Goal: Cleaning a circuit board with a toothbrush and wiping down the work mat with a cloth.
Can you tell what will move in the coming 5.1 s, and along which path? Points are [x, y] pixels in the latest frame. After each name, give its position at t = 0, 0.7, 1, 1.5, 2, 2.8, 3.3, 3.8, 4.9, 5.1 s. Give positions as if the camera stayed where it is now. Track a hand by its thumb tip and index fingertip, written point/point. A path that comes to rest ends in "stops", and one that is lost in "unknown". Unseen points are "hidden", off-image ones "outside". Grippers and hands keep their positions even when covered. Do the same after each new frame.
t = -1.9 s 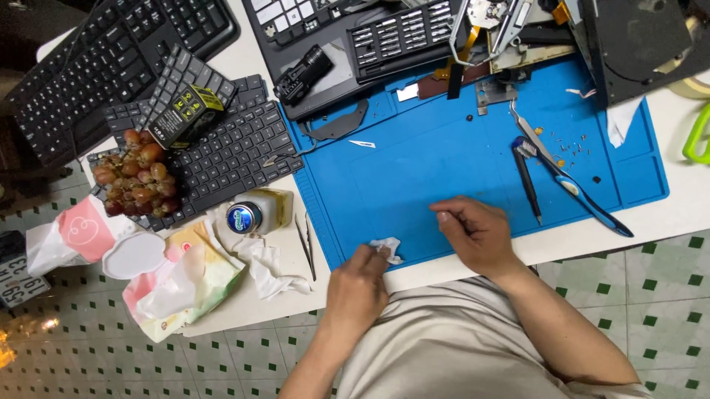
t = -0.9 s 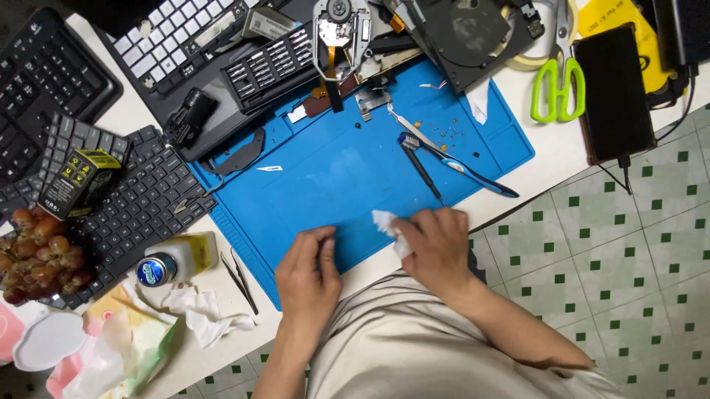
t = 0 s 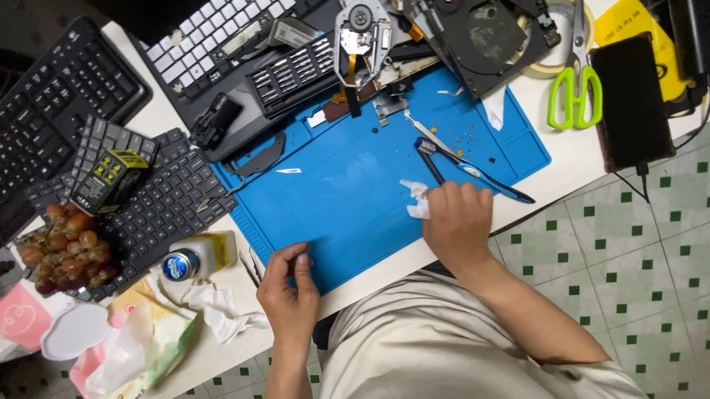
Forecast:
white cloth wipe: [417, 199] [398, 192] [426, 188] [388, 207] [382, 206] [390, 210] [390, 210] [390, 210] [390, 210] [381, 214]
dark blue toothbrush: [472, 171] [472, 171] [464, 169] [474, 167] [467, 166] [499, 169] [514, 174] [499, 197] [443, 215] [439, 221]
silver scalpel: [428, 134] [428, 134] [428, 134] [428, 134] [435, 141] [459, 151] [470, 148] [459, 168] [413, 189] [407, 189]
small square metal plate: [389, 105] [389, 105] [389, 105] [389, 105] [389, 105] [405, 127] [402, 127] [401, 127] hidden hidden
left hand: [300, 256]/[304, 247] [346, 244]/[350, 234] [413, 219]/[421, 180] [352, 222]/[376, 197] [348, 229]/[361, 220] [374, 192]/[378, 176] [404, 144]/[390, 125] [394, 143]/[392, 143] [362, 188]/[362, 161] [369, 216]/[367, 209]
right hand: [428, 190]/[436, 209] [411, 223]/[409, 187] [451, 188]/[470, 165] [478, 170]/[481, 166] [471, 163]/[473, 158] [500, 171]/[503, 173] [519, 175]/[520, 173] [506, 182]/[501, 185] [463, 202]/[456, 200] [451, 212]/[445, 209]

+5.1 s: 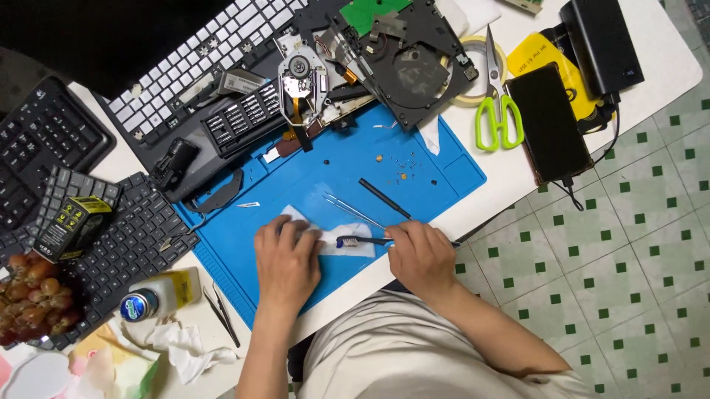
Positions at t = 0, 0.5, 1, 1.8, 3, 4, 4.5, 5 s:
white cloth wipe: [331, 238] [330, 248] [302, 235] stops
dark blue toothbrush: [384, 242] [451, 188] [343, 261] [288, 247] stops
black precision screwdriver: [385, 198] [385, 198] [385, 198] [465, 169] [454, 175] [442, 181] [443, 183] [444, 191]
left hand: [321, 241]/[317, 235] [313, 232]/[337, 213] [360, 263]/[363, 255] [296, 248]/[280, 243] stops
right hand: [393, 232]/[388, 229] [462, 198]/[457, 177] [363, 276]/[354, 254] [456, 168]/[462, 163] [455, 175]/[454, 166] [442, 182]/[441, 171] [447, 185]/[446, 176] [447, 192]/[446, 183]

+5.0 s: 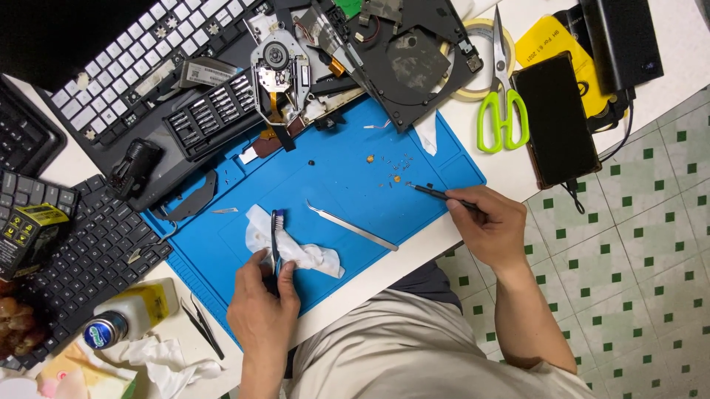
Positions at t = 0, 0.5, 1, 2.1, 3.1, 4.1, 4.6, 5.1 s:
black precision screwdriver: [445, 197] [450, 195] [446, 194] [236, 186] [326, 211] [433, 194] [428, 194] [426, 204]
left hand: [288, 265]/[263, 253] [288, 266]/[260, 252] [288, 266]/[254, 251] [229, 219]/[216, 185] [228, 183]/[227, 177] [369, 161]/[372, 155] [357, 174]/[357, 169] [389, 184]/[389, 181]
right hand: [450, 203]/[449, 193] [458, 200]/[457, 192] [457, 198]/[454, 190] [252, 183]/[244, 179] [340, 209]/[325, 205] [436, 200]/[438, 202] [432, 201]/[434, 200] [435, 213]/[438, 208]

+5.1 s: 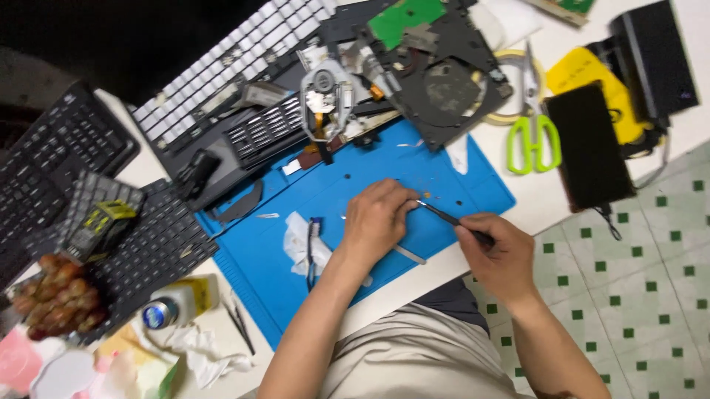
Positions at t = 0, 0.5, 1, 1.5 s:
black precision screwdriver: [453, 221] [468, 202] [476, 200] [478, 199]
left hand: [418, 200]/[418, 197] [266, 189]/[264, 190] [373, 215]/[383, 198] [405, 190]/[414, 190]
right hand: [461, 230]/[464, 225] [476, 210]/[479, 209] [485, 206]/[488, 203] [483, 210]/[490, 201]

